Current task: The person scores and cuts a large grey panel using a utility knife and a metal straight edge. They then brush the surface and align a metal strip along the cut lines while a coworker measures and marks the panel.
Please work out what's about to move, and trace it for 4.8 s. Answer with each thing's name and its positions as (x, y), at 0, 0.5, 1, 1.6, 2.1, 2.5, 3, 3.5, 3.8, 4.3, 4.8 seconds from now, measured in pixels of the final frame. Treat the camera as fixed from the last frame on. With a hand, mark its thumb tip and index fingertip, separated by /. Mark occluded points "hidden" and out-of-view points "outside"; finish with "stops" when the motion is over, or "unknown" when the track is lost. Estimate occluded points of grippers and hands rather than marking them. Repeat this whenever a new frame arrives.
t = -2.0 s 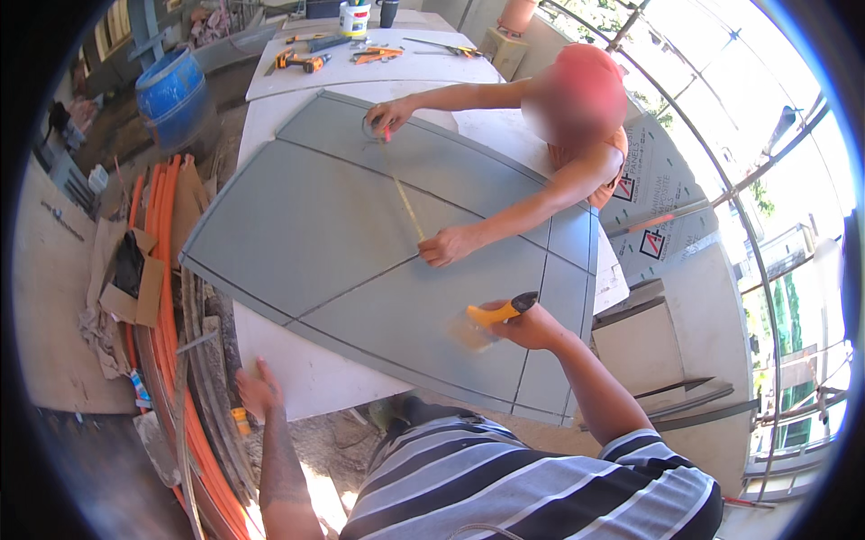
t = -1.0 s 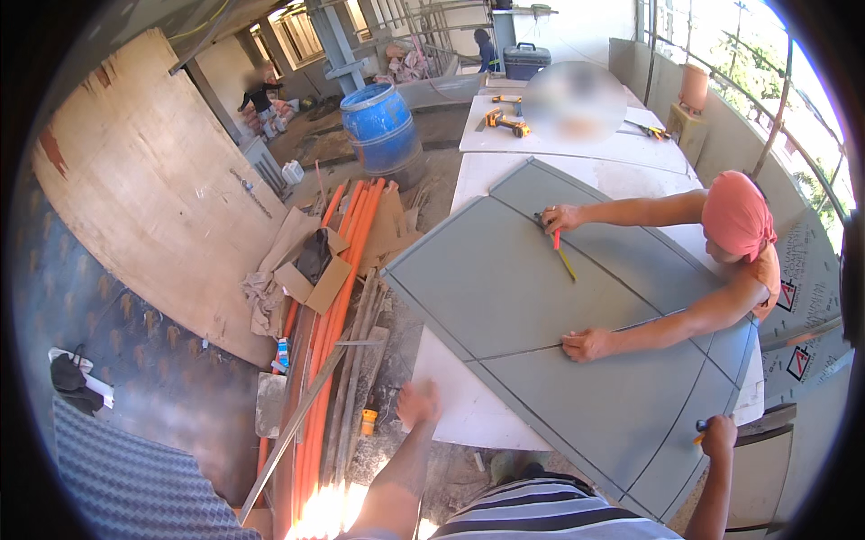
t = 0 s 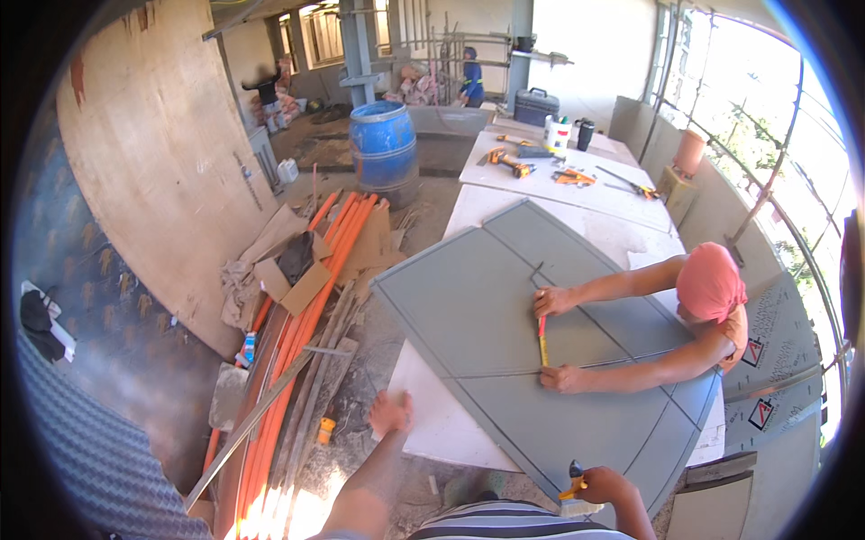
yellow-handled paintbrush: (576, 491) (571, 483) (562, 476) (542, 444) (539, 457) (538, 450) (526, 425) stops
left hand: (409, 392)/(388, 395) (407, 393)/(386, 395) (407, 397)/(388, 400) (404, 394)/(382, 394) (399, 395)/(376, 394) (425, 365)/(404, 345) (541, 385)/(535, 333) (536, 367)/(523, 327) (537, 368)/(523, 328) stops
right hand: (577, 497)/(581, 488) (571, 491)/(575, 485) (561, 481)/(566, 474) (549, 453)/(554, 442) (549, 461)/(551, 453) (557, 451)/(553, 446) (548, 395)/(575, 350) (536, 401)/(569, 364) unknown

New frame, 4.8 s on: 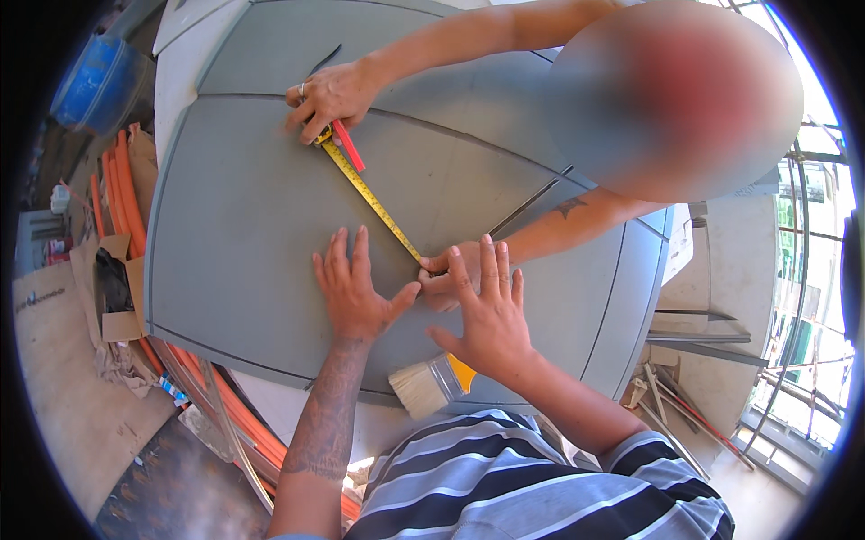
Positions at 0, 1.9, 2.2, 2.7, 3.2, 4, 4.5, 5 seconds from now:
yellow-handled paintbrush: (443, 378) (447, 402) (469, 445) (465, 460) hidden outside stops
left hand: (418, 282)/(361, 229) (312, 398)/(270, 402) (296, 399)/(255, 404) (295, 400)/(258, 407) stops
right hand: (439, 331)/(455, 250) (485, 406)/(478, 385) (504, 441)/(490, 430) (491, 428)/(474, 418) (448, 503)/(405, 428) (507, 450)/(500, 422) (539, 377)/(557, 342) (528, 371)/(549, 336)

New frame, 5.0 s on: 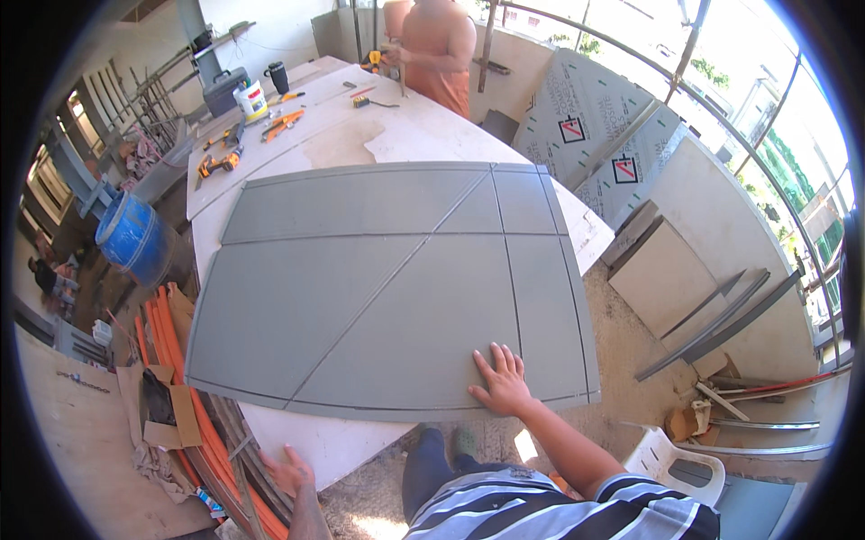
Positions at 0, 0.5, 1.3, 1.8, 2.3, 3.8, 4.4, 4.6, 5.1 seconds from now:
large grey scored panel: (392, 277) (392, 277) (390, 267) (388, 271) (388, 271) (409, 268) (385, 274) stops
right hand: (472, 388)/(479, 352) (464, 420)/(452, 383) (538, 358)/(515, 328) (494, 447)/(490, 427) (494, 413)/(489, 396) (457, 344)/(477, 317) (497, 319)/(497, 308) (492, 315)/(490, 300) (386, 458)/(371, 441)

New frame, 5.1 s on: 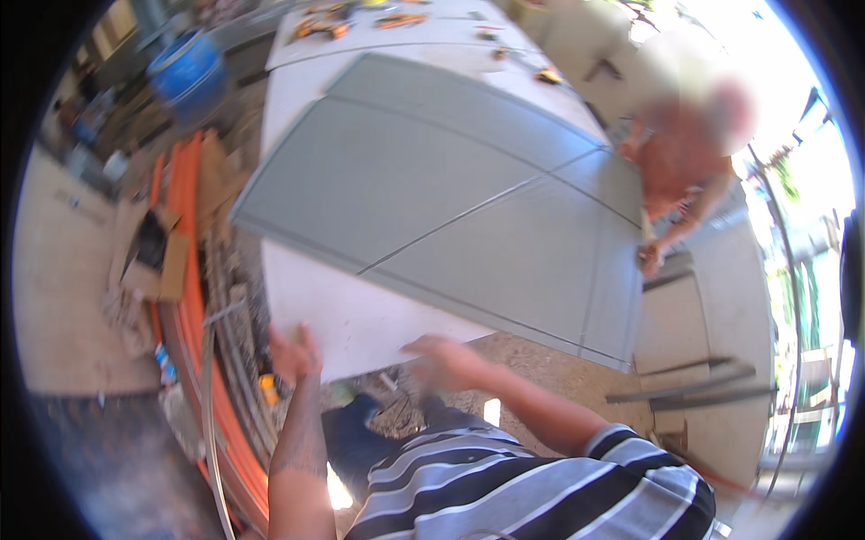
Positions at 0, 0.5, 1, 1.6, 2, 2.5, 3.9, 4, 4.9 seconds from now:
plain glossy grey panel: hidden hidden (339, 530) (339, 530) (339, 530) (339, 530) (339, 530) (339, 530) outside
left hand: (304, 323)/(270, 324) (308, 333)/(289, 317) (313, 471)/(309, 472) (387, 468)/(374, 479) (341, 465)/(339, 467) (258, 443)/(260, 442) (338, 425)/(336, 427) (346, 427)/(344, 429) outside
right hand: (418, 370)/(408, 347) (341, 348)/(347, 326) (335, 319)/(350, 288) (338, 314)/(341, 280) (310, 352)/(294, 332) (318, 360)/(306, 332) (303, 338)/(285, 312) (302, 337)/(282, 313) outside

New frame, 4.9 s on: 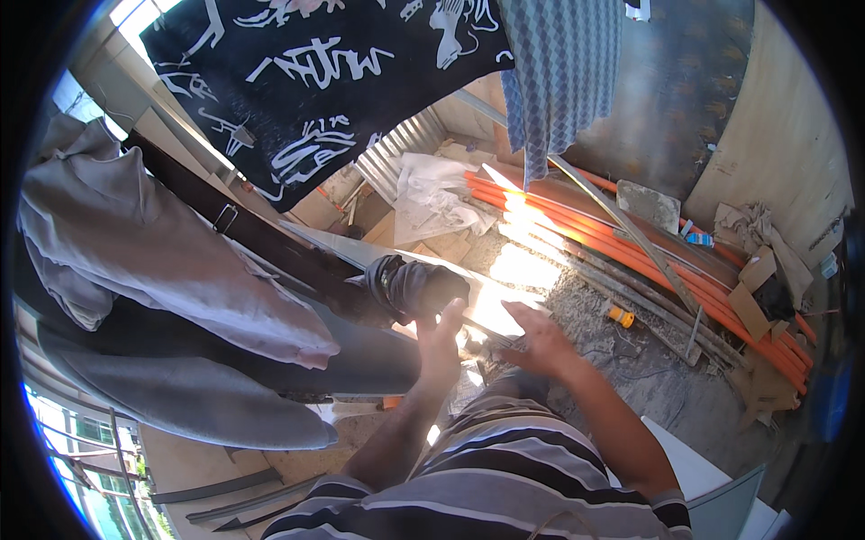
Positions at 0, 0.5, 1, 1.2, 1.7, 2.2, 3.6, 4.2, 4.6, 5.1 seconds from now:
plain glossy grey panel: (480, 300) (447, 279) (406, 269) (407, 267) (374, 252) stops
dark crumpled cloth: (412, 288) (413, 186) (357, 220) (381, 239) hidden hidden hidden hidden hidden hidden
yellow and black trim router: (620, 316) (620, 316) (620, 316) (620, 316) (620, 316) (620, 316) (602, 323) (612, 319) (649, 309) (736, 271)
left hand: (454, 313)/(450, 297) (428, 214)/(432, 209) (339, 243)/(327, 223) (333, 248)/(317, 201) (492, 305)/(490, 250) (557, 341)/(569, 309) (588, 324)/(593, 316) (591, 330)/(594, 327) (625, 319)/(638, 310) (707, 280)/(725, 281)
right hand: (508, 342)/(512, 302) (464, 277)/(462, 255) (521, 338)/(521, 314) (581, 358)/(586, 338) (634, 405)/(647, 390) (661, 436)/(675, 432) (648, 436)/(664, 443) (660, 422)/(675, 422) (636, 394)/(655, 390) (659, 414)/(668, 445)

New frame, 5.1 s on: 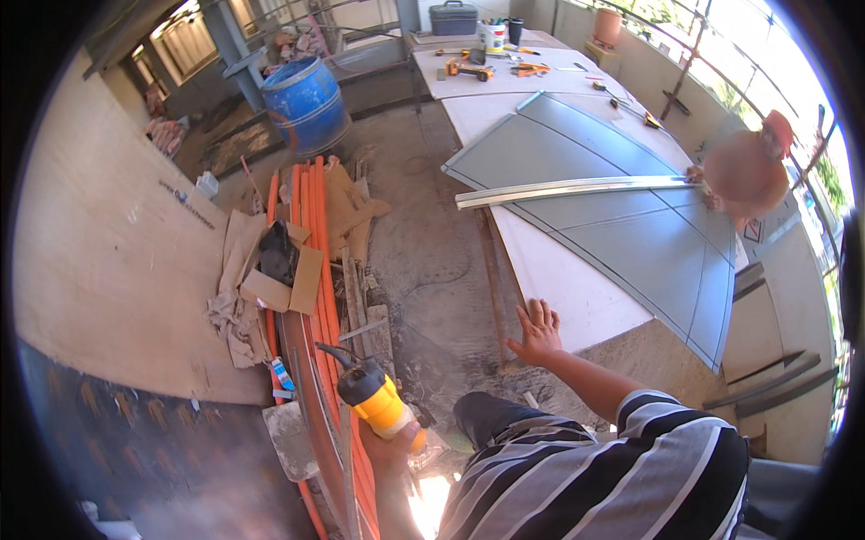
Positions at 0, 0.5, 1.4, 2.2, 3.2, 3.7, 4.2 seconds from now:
yellow and black trim router: (381, 402) (442, 271) (571, 280) (570, 278) (571, 291) stops
left hand: (416, 427)/(387, 399) (447, 323)/(435, 290) (463, 206)/(474, 214) (447, 98)/(449, 97) (479, 73)/(478, 69) (485, 67)/(483, 64) (475, 48)/(474, 46)
right hand: (510, 341)/(521, 306) (473, 319)/(472, 299) (560, 317)/(588, 297) (552, 293)/(579, 301) (382, 249)/(384, 271) (413, 233)/(416, 254) (407, 244)/(410, 263)

